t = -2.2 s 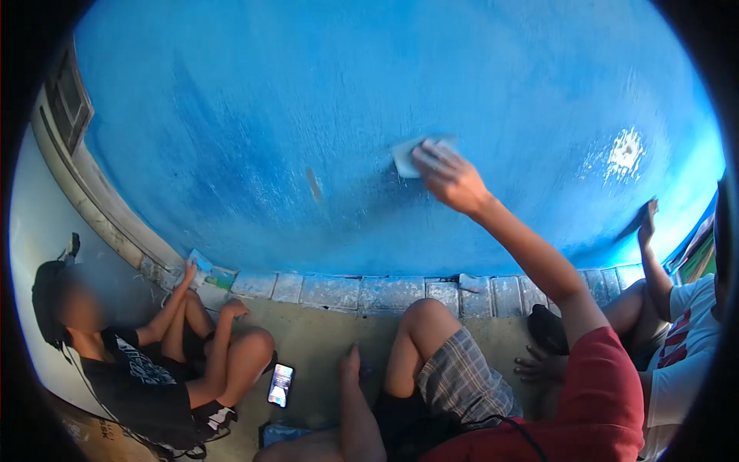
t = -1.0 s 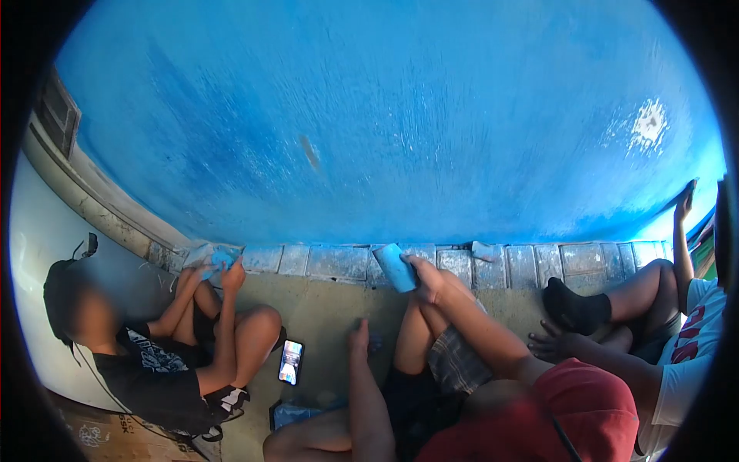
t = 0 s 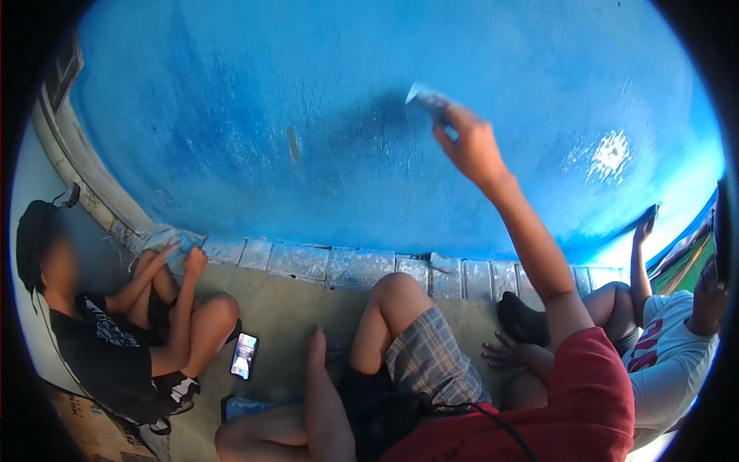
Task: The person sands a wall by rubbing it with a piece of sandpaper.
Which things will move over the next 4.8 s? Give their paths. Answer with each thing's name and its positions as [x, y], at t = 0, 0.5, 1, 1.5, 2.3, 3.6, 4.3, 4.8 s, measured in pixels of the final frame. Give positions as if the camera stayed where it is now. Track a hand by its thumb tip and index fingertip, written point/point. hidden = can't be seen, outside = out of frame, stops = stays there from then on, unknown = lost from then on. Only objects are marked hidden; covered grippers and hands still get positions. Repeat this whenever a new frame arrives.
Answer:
large blue sandpaper sheet: [428, 99] [413, 118] [411, 132] [411, 134] [455, 210] [436, 276] [433, 246] [438, 96]
right hand: [436, 130]/[440, 114] [416, 145]/[423, 134] [412, 160]/[415, 147] [418, 154]/[424, 146] [477, 193]/[449, 199] [444, 276]/[451, 277] [433, 250]/[436, 249] [436, 122]/[439, 108]

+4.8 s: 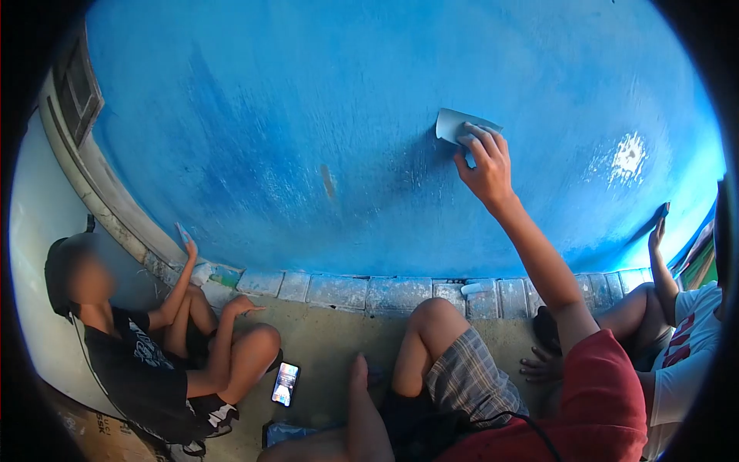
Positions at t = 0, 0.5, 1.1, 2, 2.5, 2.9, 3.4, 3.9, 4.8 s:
large blue sandpaper sheet: [462, 127] [443, 106] [457, 100] [433, 127] [442, 131] [417, 207] [395, 286] [393, 290] [467, 107]
right hand: [462, 152]/[464, 138] [444, 139]/[433, 120] [450, 137]/[439, 118] [441, 144]/[429, 129] [456, 148]/[447, 134] [423, 236]/[421, 237] [405, 276]/[395, 279] [402, 280]/[392, 284] [469, 139]/[467, 127]

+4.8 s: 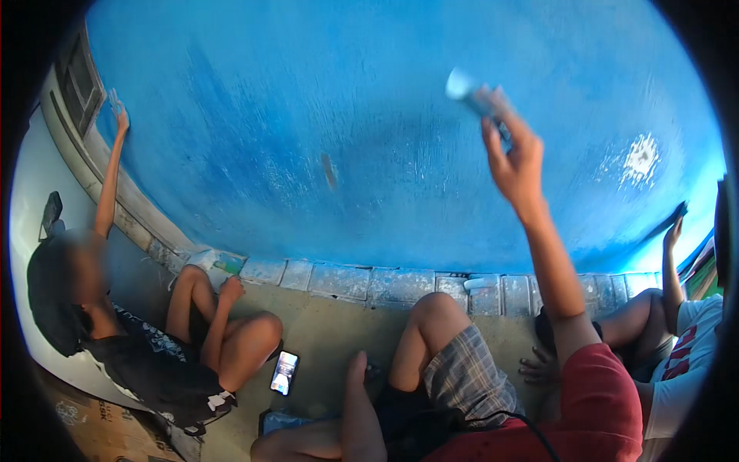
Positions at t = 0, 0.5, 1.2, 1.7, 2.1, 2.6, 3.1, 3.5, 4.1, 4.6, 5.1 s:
large blue sandpaper sheet: [473, 98] [411, 157] [388, 121] [339, 119] [400, 129] [488, 258] [439, 289] [441, 285] [442, 288] [456, 110] [482, 86]
right hand: [474, 132]/[473, 119] [434, 163]/[418, 156] [408, 140]/[388, 133] [350, 141]/[336, 126] [423, 149]/[406, 134] [505, 254]/[487, 250] [455, 283]/[438, 279] [457, 280]/[438, 279] [461, 281]/[445, 280] [466, 137]/[463, 117] [479, 115]/[481, 90]

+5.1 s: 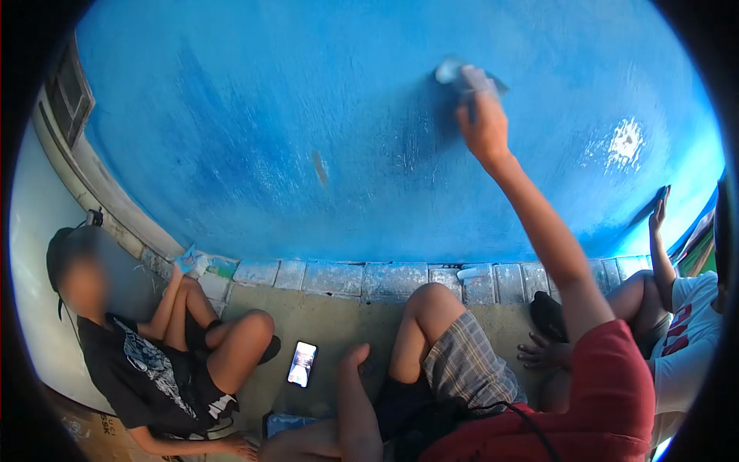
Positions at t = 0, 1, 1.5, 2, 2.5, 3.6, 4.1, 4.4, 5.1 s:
large blue sandpaper sheet: [464, 76] [463, 78] [400, 283] [406, 277] [479, 81] [452, 70] [450, 162] [457, 173] [448, 162]
right hand: [462, 103]/[463, 79] [452, 111]/[457, 90] [411, 275]/[401, 275] [421, 266]/[406, 270] [474, 109]/[477, 108] [451, 97]/[446, 72] [465, 174]/[459, 168] [472, 181]/[464, 169] [466, 168]/[461, 157]

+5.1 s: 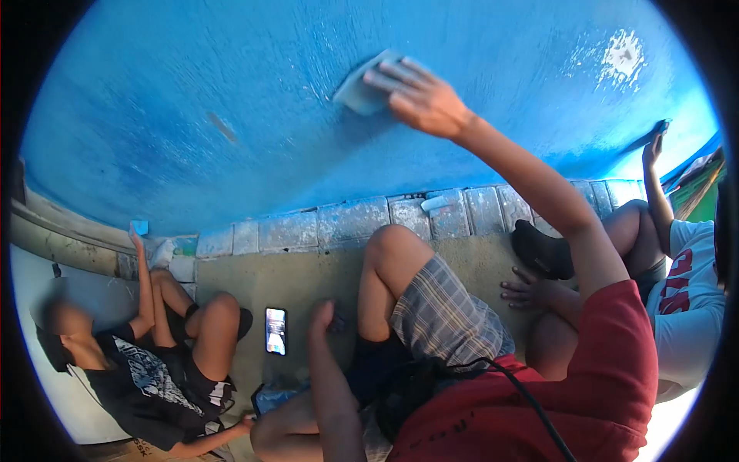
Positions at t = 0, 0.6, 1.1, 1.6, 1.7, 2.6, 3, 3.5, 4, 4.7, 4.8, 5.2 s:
large blue sandpaper sheet: [369, 83] [375, 105] outside [268, 47] outside [323, 112] [358, 144] [316, 238] [289, 235] [290, 241] [281, 209] [280, 69]
left hand: [329, 298]/[330, 307] [334, 303]/[342, 316] [335, 296]/[339, 306] [331, 289]/[336, 300] [335, 290]/[341, 302] [333, 291]/[330, 297] [333, 292]/[337, 306] [327, 262]/[315, 238] [273, 251]/[285, 247] [274, 268]/[288, 237] [266, 237]/[276, 205] [309, 87]/[301, 85]
right hand: [399, 86]/[386, 73] [407, 111]/[397, 100] [383, 2]/outside [288, 64]/[259, 45] [269, 43]/[245, 19] [343, 125]/[322, 113] [378, 163]/[362, 147] [334, 249]/[323, 238] [431, 215]/[434, 209] [433, 241]/[435, 227] stops

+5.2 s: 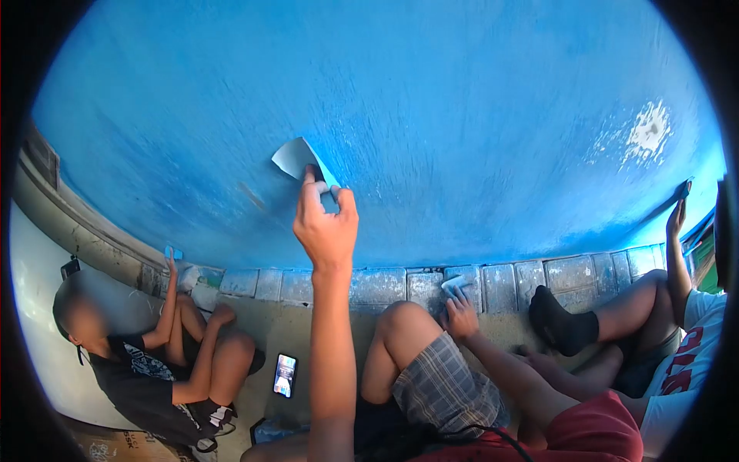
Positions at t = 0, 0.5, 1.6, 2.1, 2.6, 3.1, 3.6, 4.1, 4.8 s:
large blue sandpaper sheet: [303, 162] [292, 150] [250, 115] [353, 176] [356, 105] [414, 137] [400, 157] [360, 89] [296, 106]
left hand: [329, 183]/[321, 180] [320, 160]/[304, 146] [307, 120]/[279, 107] [370, 186]/[352, 171] [392, 126]/[383, 97] [404, 152]/[420, 132] [391, 163]/[398, 142] [396, 110]/[382, 91] [352, 126]/[340, 103]

